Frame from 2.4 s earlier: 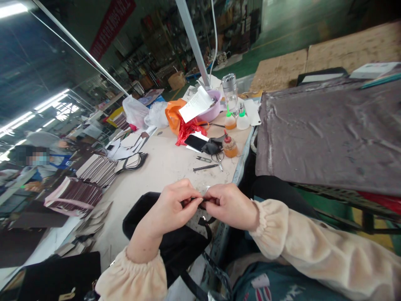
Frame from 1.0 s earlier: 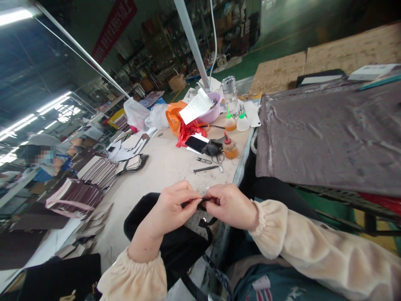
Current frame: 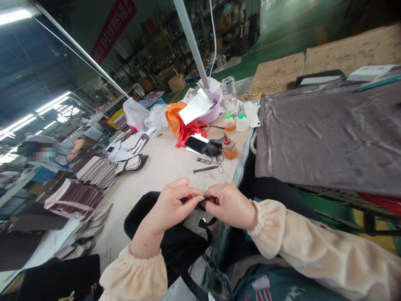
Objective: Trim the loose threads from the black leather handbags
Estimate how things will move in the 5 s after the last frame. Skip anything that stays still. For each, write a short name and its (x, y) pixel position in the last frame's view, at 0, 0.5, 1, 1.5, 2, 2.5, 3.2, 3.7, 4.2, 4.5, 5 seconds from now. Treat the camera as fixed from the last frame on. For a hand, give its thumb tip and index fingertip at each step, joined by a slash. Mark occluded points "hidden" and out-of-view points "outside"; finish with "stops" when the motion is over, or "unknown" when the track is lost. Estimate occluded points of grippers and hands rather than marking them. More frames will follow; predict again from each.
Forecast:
black leather handbag: (172, 237) (172, 237) (172, 237) (172, 236) (172, 236) (173, 235) (173, 233) (173, 231) stops
left hand: (199, 198)/(203, 198) (194, 197)/(203, 199) (199, 197)/(202, 200) (199, 197)/(202, 199) (194, 190)/(197, 197) (199, 194)/(203, 199) (198, 186)/(198, 193) (197, 190)/(203, 195) (198, 193)/(203, 196) stops

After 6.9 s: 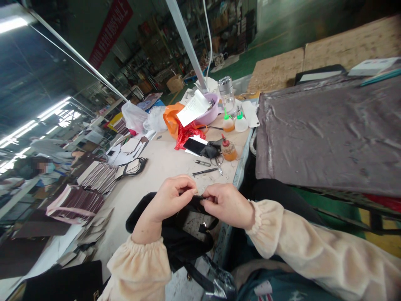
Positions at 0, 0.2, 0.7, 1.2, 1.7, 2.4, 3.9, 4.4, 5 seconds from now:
black leather handbag: (173, 235) (173, 235) (173, 234) (174, 233) (174, 232) (172, 235) (171, 232) (172, 230) (175, 226)
left hand: (196, 192)/(197, 196) (198, 194)/(199, 197) (198, 188)/(197, 194) (200, 192)/(199, 196) (199, 187)/(197, 193) (197, 203)/(199, 202) (196, 205)/(197, 203) (197, 203)/(198, 201) (199, 200)/(197, 199)
right hand: (205, 201)/(207, 206) (206, 201)/(207, 206) (205, 200)/(209, 205) (205, 200)/(208, 205) (205, 200)/(208, 205) (206, 202)/(199, 199) (207, 201)/(199, 200) (199, 197)/(200, 202) (205, 190)/(207, 193)

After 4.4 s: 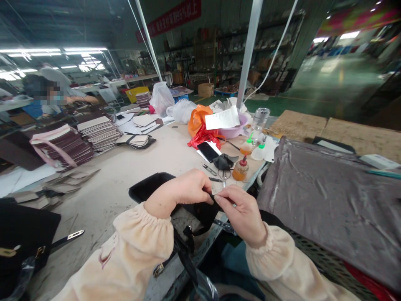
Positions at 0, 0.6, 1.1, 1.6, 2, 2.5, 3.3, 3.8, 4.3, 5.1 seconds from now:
black leather handbag: (178, 217) (180, 215) (179, 215) (180, 214) (180, 214) (180, 227) (183, 224) (184, 222) (185, 224) (182, 227)
left hand: (211, 202)/(210, 201) (213, 201)/(210, 199) (212, 199)/(211, 199) (214, 200)/(211, 198) (214, 196)/(214, 196) (207, 191)/(210, 193) (213, 195)/(215, 197) (217, 196)/(215, 202) (220, 201)/(216, 206) (212, 199)/(215, 201)
right hand: (218, 197)/(217, 203) (227, 194)/(226, 198) (223, 198)/(218, 197) (232, 188)/(230, 194) (226, 201)/(225, 179) (213, 202)/(214, 208) (214, 200)/(214, 204) (216, 201)/(216, 206) (217, 204)/(217, 210) (213, 205)/(213, 207)

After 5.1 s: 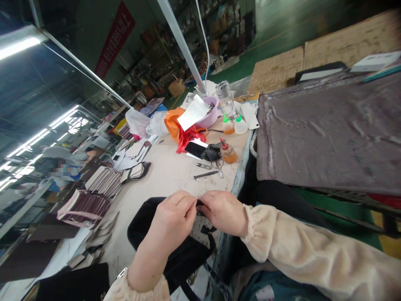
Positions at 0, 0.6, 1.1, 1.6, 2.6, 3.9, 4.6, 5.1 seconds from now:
black leather handbag: (174, 242) (173, 247) (168, 247) (182, 239) (178, 231) (170, 241) (181, 243) (177, 242)
left hand: (193, 204)/(197, 205) (183, 204)/(186, 207) outside/(131, 273) (214, 288)/(178, 265) (210, 268)/(189, 248) (216, 279)/(205, 252) (199, 298)/(190, 287) (202, 273)/(204, 267)
right hand: (200, 207)/(203, 208) (200, 208)/(204, 210) (196, 207)/(194, 204) (201, 197)/(196, 192) (197, 209)/(201, 203) (203, 276)/(195, 250) (206, 284)/(196, 269) (200, 283)/(189, 256)

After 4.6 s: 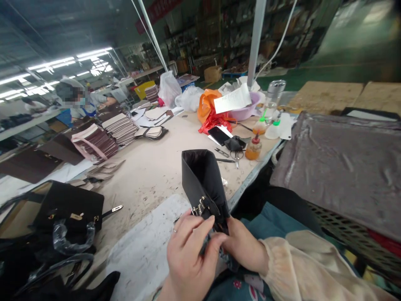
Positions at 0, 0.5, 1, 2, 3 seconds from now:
black leather handbag: (204, 194) (200, 192) (199, 193) (195, 191) (201, 191)
left hand: (215, 234)/(215, 221) (220, 220)/(227, 214) (219, 225)/(226, 219) (218, 219)/(223, 224) (218, 220)/(226, 217)
right hand: (214, 232)/(206, 219) (210, 229)/(204, 207) (211, 235)/(206, 210) (208, 237)/(206, 208) (212, 235)/(204, 216)

